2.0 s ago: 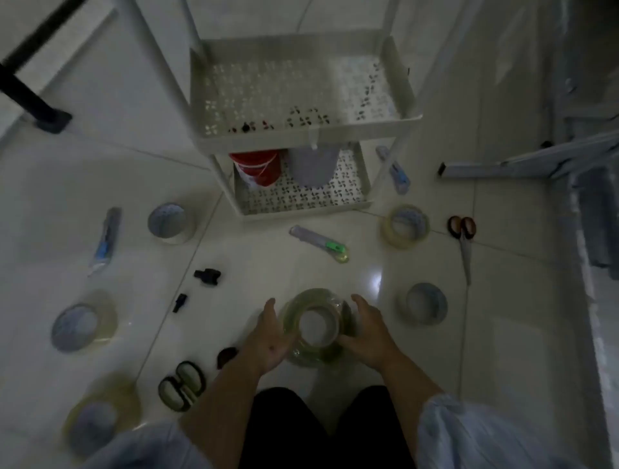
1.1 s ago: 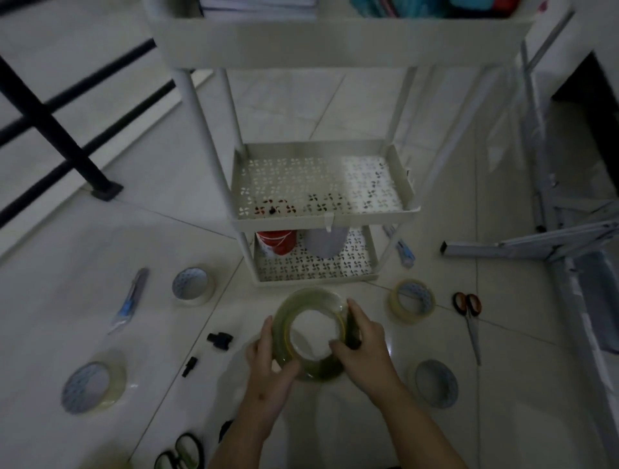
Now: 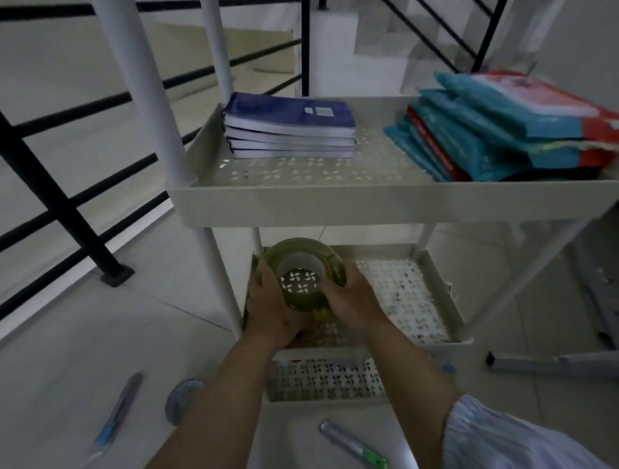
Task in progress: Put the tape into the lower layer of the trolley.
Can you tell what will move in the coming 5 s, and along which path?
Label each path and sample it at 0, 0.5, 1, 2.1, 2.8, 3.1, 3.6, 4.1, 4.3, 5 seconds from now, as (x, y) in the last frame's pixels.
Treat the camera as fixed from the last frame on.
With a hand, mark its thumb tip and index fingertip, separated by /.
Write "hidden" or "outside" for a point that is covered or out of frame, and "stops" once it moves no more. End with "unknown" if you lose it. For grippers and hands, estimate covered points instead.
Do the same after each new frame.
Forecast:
yellowish clear tape roll: hidden hidden hidden (456, 434) (460, 429) (454, 406) (382, 295) (357, 265) (347, 259) (352, 266)
left hand: (329, 313)/(270, 253) (301, 312)/(262, 259) (366, 354)/(348, 299) outside/(454, 426) outside/(457, 442) outside/(453, 410) (390, 369)/(395, 290) (352, 303)/(352, 252) (351, 296)/(344, 247) (350, 323)/(333, 267)
right hand: (314, 280)/(320, 267) (313, 296)/(315, 266) (389, 350)/(390, 311) (482, 460)/(492, 433) (494, 465)/(506, 423) (484, 468)/(498, 403) (379, 322)/(388, 279) (349, 290)/(366, 247) (358, 279)/(357, 238) (367, 299)/(382, 249)

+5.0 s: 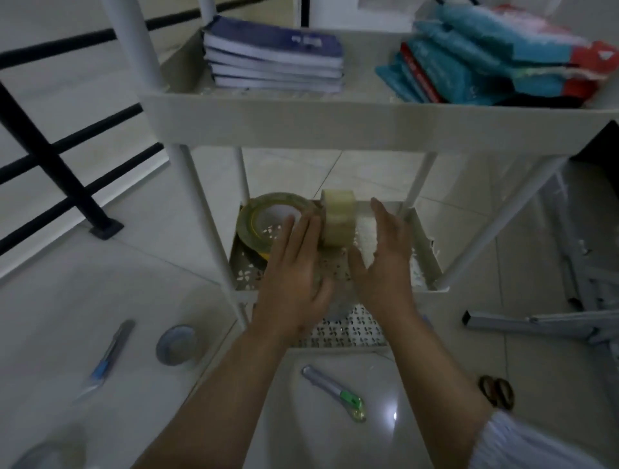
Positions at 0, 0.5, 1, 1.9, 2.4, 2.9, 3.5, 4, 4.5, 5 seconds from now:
yellowish clear tape roll: (338, 218) (338, 218) (338, 218) (338, 218) (338, 218) (338, 218) (341, 215) (343, 213) (374, 223) (366, 219)
thick yellowish tape roll: hidden outside outside outside (233, 376) (393, 238) (367, 210) (325, 201) (336, 212) (338, 217)
left hand: (331, 264)/(317, 211) outside/(139, 439) outside outside (264, 397)/(232, 338) (355, 261)/(336, 217) (377, 262)/(359, 199) (331, 234)/(321, 199) (340, 236)/(334, 194) (333, 230)/(316, 189)
right hand: (350, 246)/(368, 197) (216, 428)/(213, 384) outside outside (264, 367)/(280, 328) (380, 238)/(412, 207) (354, 223)/(385, 190) (345, 227)/(337, 211) (391, 232)/(381, 221) (381, 230)/(369, 212)

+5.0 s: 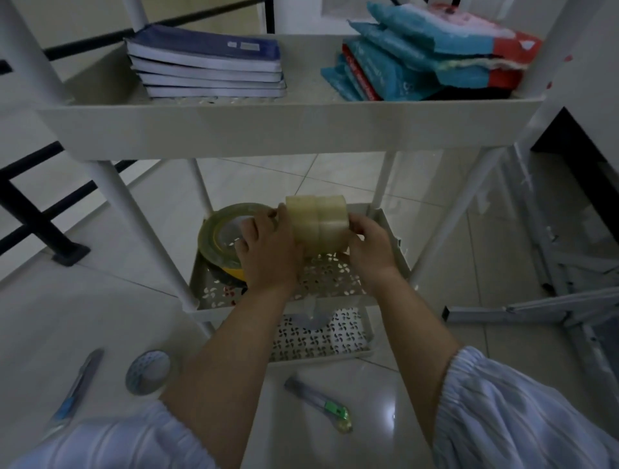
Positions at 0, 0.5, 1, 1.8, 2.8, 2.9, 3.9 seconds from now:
whitish clear tape roll: outside outside outside outside (383, 255) (376, 236) (360, 211)
left hand: (298, 238)/(277, 198) (293, 235)/(291, 192) (317, 287)/(312, 245) outside/(417, 468) (341, 267)/(311, 221) (332, 261)/(317, 206) (331, 253)/(330, 199)
right hand: (347, 234)/(333, 217) (350, 216)/(343, 208) (363, 298)/(362, 262) outside (369, 281)/(384, 241) (365, 264)/(371, 226) (357, 249)/(358, 197)

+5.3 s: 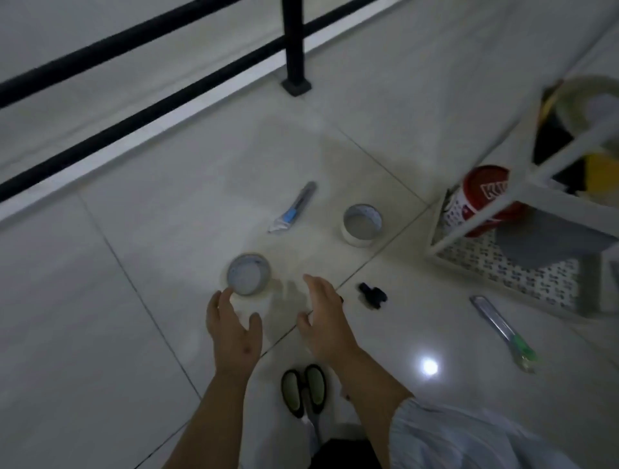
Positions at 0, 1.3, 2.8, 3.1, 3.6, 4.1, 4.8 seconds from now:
clear tape roll with patterned core: (249, 275) outside outside outside outside outside outside
left hand: (256, 311)/(232, 294) outside outside outside outside outside (375, 249)/(343, 224)
right hand: (303, 308)/(306, 272) outside outside outside outside outside (385, 240)/(380, 229)

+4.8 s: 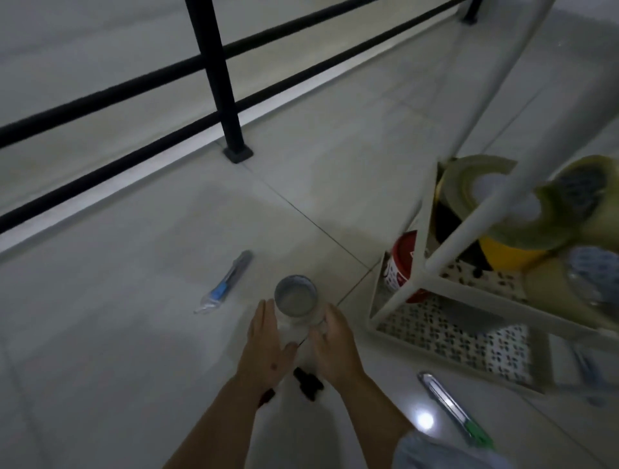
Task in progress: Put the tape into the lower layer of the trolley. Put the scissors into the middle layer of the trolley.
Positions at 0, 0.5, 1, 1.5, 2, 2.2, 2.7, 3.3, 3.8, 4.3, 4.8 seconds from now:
thin clear tape roll with patterned core: (296, 298) (304, 316) (372, 378) outside outside outside outside outside outside stops
left hand: (300, 332)/(269, 302) (300, 340)/(288, 309) (365, 440)/(355, 362) outside outside outside outside outside outside outside outside
right hand: (311, 320)/(308, 307) (314, 324)/(313, 299) (374, 410)/(393, 355) outside outside outside outside outside outside outside outside

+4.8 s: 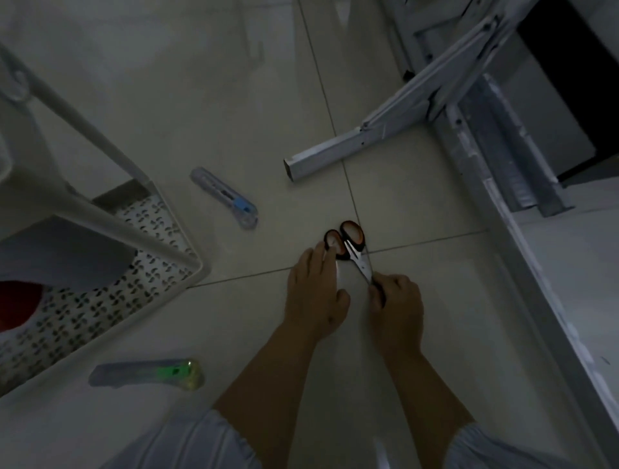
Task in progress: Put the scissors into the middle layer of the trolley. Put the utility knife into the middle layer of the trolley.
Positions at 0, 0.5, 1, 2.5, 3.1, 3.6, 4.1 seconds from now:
orange and black scissors: (352, 251) (343, 267) (220, 269) hidden hidden hidden hidden
left hand: (345, 283)/(329, 240) (335, 307)/(311, 252) (135, 415)/(62, 294) unknown
right hand: (372, 292)/(374, 280) (368, 304)/(364, 289) (280, 334)/(273, 292) unknown

